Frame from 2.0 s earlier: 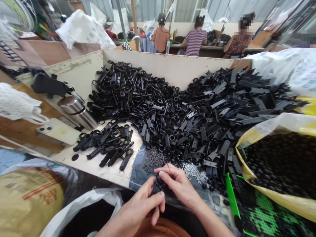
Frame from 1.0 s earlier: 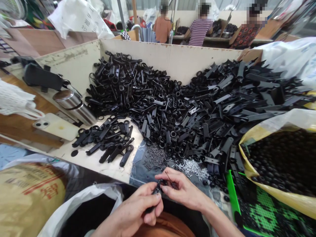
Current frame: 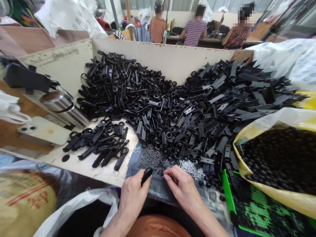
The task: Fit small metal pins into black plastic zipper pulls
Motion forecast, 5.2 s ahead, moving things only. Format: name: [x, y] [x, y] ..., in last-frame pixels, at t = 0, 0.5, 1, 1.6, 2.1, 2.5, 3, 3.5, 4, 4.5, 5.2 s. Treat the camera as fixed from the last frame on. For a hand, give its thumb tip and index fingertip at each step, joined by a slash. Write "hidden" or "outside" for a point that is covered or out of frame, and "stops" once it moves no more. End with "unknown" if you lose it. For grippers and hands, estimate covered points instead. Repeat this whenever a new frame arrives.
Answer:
black plastic zipper pull with ring end: [146, 176] [138, 177] [140, 178] [145, 178] [150, 177] [152, 186] [153, 185] [150, 183] [148, 186] [148, 185] [148, 183]
thin metal needle tool: [172, 175] [157, 176] [169, 173] [172, 177] [174, 177] [176, 175] hidden hidden hidden [153, 187] [153, 187]
left hand: [148, 177]/[150, 178] [150, 174]/[147, 177] [152, 174]/[151, 179] [156, 175]/[152, 182] [160, 176]/[152, 183] [159, 193]/[159, 184] [157, 197]/[150, 176] [157, 183]/[156, 189] [155, 184]/[154, 187] [154, 184]/[154, 188] [154, 184]/[154, 182]
right hand: [166, 174]/[164, 178] [160, 172]/[158, 177] [155, 176]/[153, 177] [160, 180]/[155, 181] [162, 180]/[159, 180] [165, 179]/[163, 179] [159, 182]/[157, 181] [159, 187]/[153, 189] [167, 191]/[156, 181] [164, 190]/[155, 187] [159, 196]/[153, 184]

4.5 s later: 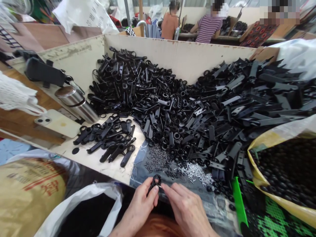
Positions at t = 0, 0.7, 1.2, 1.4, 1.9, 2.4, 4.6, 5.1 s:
black plastic zipper pull with ring end: [154, 184] [154, 182] [153, 182] [152, 183] [152, 184] [144, 179] hidden hidden
left hand: [161, 184]/[160, 188] [160, 184]/[159, 182] [160, 184]/[158, 185] [158, 183]/[157, 184] [156, 186]/[155, 179] [153, 180]/[150, 177] unknown
right hand: [170, 191]/[161, 187] [165, 197]/[159, 183] [164, 194]/[155, 194] [167, 197]/[157, 186] [164, 200]/[158, 184] [164, 208]/[159, 206] unknown

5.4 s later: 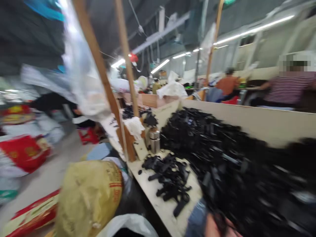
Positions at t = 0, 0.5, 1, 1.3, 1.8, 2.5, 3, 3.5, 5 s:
black plastic zipper pull with ring end: hidden outside outside outside outside outside outside [174, 161] hidden

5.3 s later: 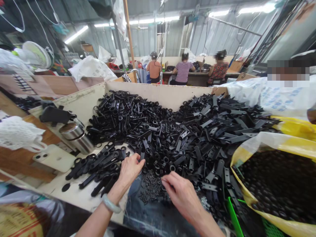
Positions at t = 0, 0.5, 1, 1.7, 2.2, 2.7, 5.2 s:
black plastic zipper pull with ring end: hidden hidden [170, 168] [148, 219] [144, 215] [144, 217] outside
thin metal needle tool: [166, 191] [169, 169] [172, 149] [168, 165] [166, 175] [166, 177] hidden
left hand: [142, 159]/[141, 161] [138, 165]/[139, 164] [173, 171]/[174, 168] [159, 209]/[162, 205] [147, 200]/[155, 198] [147, 199]/[154, 201] [148, 215]/[156, 216]
right hand: [164, 178]/[162, 184] [145, 150]/[147, 147] [166, 154]/[164, 153] [172, 180]/[170, 182] [169, 179]/[169, 180] [169, 179]/[167, 177] [161, 225]/[163, 207]

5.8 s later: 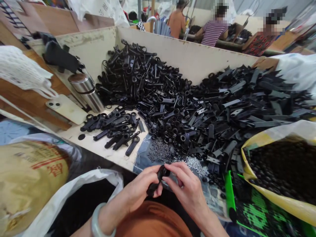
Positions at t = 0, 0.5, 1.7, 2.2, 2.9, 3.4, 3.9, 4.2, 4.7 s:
black plastic zipper pull with ring end: [157, 180] [162, 176] [153, 173] [150, 174] [150, 179] [149, 163] [149, 165] [136, 161] [150, 164]
thin metal needle tool: hidden hidden [170, 164] [165, 167] [165, 170] [181, 175] [162, 164] [156, 172] [167, 166]
left hand: [161, 182]/[170, 174] [167, 184]/[170, 179] [152, 177]/[154, 157] [158, 180]/[154, 172] [158, 185]/[158, 178] [150, 162]/[151, 161] [146, 163]/[151, 161] [141, 159]/[141, 160] [151, 164]/[151, 166]
right hand: [168, 174]/[164, 167] [170, 177]/[166, 171] [160, 169]/[157, 168] [157, 169]/[153, 163] [155, 176]/[152, 168] [174, 174]/[170, 175] [161, 164]/[155, 164] [161, 170]/[153, 165] [166, 168]/[160, 166]

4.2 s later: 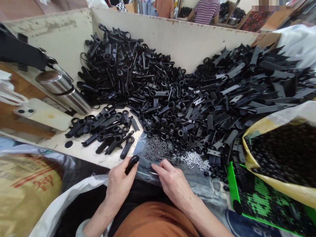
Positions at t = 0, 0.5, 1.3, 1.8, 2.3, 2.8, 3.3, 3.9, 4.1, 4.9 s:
black plastic zipper pull with ring end: [131, 165] [148, 165] [149, 164] [141, 166] [134, 164] [145, 168] [148, 171] [152, 170] [152, 169] [157, 176]
thin metal needle tool: [154, 173] [165, 166] [157, 162] [173, 163] [163, 157] [165, 165] [167, 170] [176, 168] [179, 169] [176, 171]
left hand: [137, 162]/[137, 162] [148, 165]/[149, 167] [147, 165]/[150, 165] [144, 165]/[145, 165] [146, 161]/[145, 166] [156, 166]/[155, 169] [158, 171]/[158, 174] [162, 170]/[157, 173] [164, 169]/[159, 172] [167, 175]/[163, 176]
right hand: [160, 170]/[151, 165] [164, 168]/[158, 167] [157, 164]/[155, 169] [168, 161]/[164, 163] [163, 157]/[161, 160] [161, 168]/[158, 172] [162, 171]/[159, 175] [165, 171]/[164, 175] [167, 172]/[165, 174] [171, 175]/[169, 175]

